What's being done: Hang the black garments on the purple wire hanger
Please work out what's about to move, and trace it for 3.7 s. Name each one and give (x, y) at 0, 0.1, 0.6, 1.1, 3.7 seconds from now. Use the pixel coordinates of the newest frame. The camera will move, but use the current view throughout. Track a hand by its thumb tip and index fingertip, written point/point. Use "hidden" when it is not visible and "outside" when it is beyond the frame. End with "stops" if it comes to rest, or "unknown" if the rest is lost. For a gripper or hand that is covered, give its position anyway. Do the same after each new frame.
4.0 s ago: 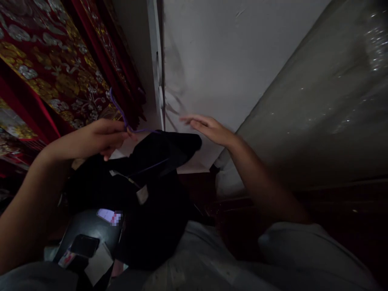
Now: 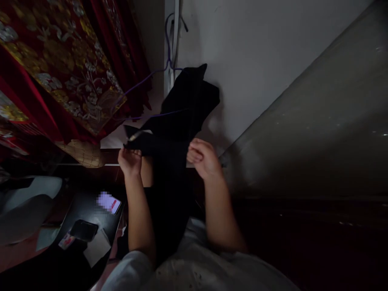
black garment: (173, 141) (176, 147) (181, 172) (182, 147) (186, 115)
purple wire hanger: (168, 81) (168, 81) (168, 81) (168, 81) (168, 61)
left hand: (127, 141)/(140, 147) (130, 140)/(139, 145) (185, 141)/(184, 140) (160, 152)/(158, 154) (146, 75)/(149, 72)
right hand: (188, 144)/(194, 150) (201, 148)/(206, 155) (177, 159)/(177, 156) (187, 100)/(189, 103) (278, 53)/(238, 64)

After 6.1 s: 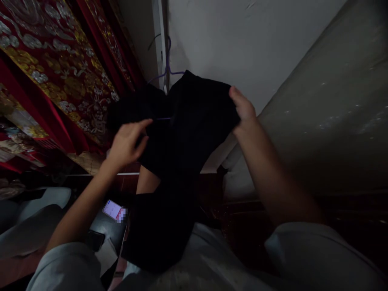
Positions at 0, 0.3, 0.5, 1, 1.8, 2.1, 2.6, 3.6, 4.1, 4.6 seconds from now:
black garment: (179, 129) (181, 135) (176, 136) (170, 133) (172, 136) (170, 135) (165, 131) (173, 145) (175, 171) (177, 174)
purple wire hanger: (168, 82) (175, 88) (168, 96) stops
left hand: (149, 140)/(152, 122) (170, 157)/(170, 145) (175, 157)/(173, 160) (166, 163)/(149, 152) (172, 167)/(173, 162) (173, 166)/(174, 162) (175, 153)/(181, 147) (136, 151)/(143, 154) (168, 154)/(172, 154) unknown
right hand: (227, 88)/(220, 90) (229, 95)/(219, 104) (228, 112)/(239, 106) (163, 166)/(166, 163) (174, 164)/(174, 166) (176, 156)/(175, 160) (178, 105)/(177, 112) (185, 151)/(186, 154) (171, 166)/(166, 160) (176, 155)/(180, 159)

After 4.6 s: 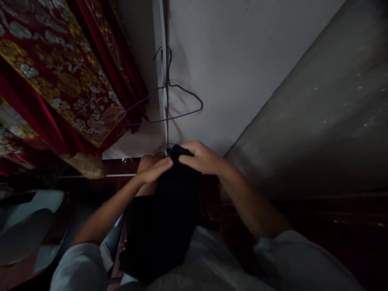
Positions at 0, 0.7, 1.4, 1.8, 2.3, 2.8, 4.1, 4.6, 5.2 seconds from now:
black garment: (178, 178) (172, 156) (172, 151) (181, 141) (193, 138) (182, 135) (178, 149) (148, 158) (167, 150)
purple wire hanger: (166, 99) (166, 99) (182, 93) (174, 90) (179, 82) (172, 73) (149, 79) (131, 119) (141, 117)
right hand: (177, 158)/(181, 162) (191, 123)/(189, 125) (186, 123)/(187, 123) (226, 107)/(223, 105) unknown

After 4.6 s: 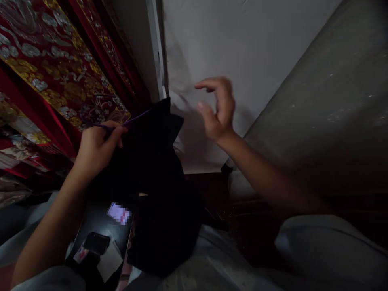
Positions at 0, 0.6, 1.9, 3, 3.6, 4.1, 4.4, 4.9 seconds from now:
black garment: (149, 158) (168, 149) (175, 133) (179, 134) (177, 138) (169, 134) (181, 140) (175, 170)
purple wire hanger: (127, 123) (140, 119) (163, 98) stops
left hand: (123, 129)/(122, 142) (128, 103)/(124, 115) (173, 160)/(155, 145) (177, 165)/(179, 163) (176, 100)/(173, 106) (132, 143)/(134, 141) (148, 152)/(151, 152) (168, 137)/(171, 138)
right hand: (199, 108)/(191, 98) (185, 103)/(188, 105) (173, 160)/(175, 162) (169, 95)/(173, 104) (172, 105)/(177, 113) (167, 137)/(170, 143) (181, 146)/(183, 152) (171, 152)/(173, 148)

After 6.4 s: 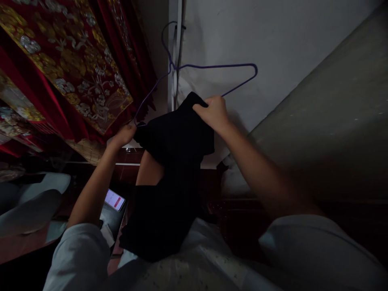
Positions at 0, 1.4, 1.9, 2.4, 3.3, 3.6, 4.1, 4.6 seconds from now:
black garment: (179, 141) (194, 126) (185, 123) (175, 152) (180, 119) (177, 119) (180, 129) (178, 126)
purple wire hanger: (179, 81) (175, 70) (167, 68) (133, 101) (206, 53) (181, 57) (183, 73) (182, 76)
left hand: (135, 127)/(132, 134) (151, 81)/(150, 87) (142, 84)/(144, 83) (142, 102)/(138, 103) (117, 90)/(120, 93) (147, 116)/(154, 107) (169, 137)/(168, 136) (178, 153)/(166, 139)

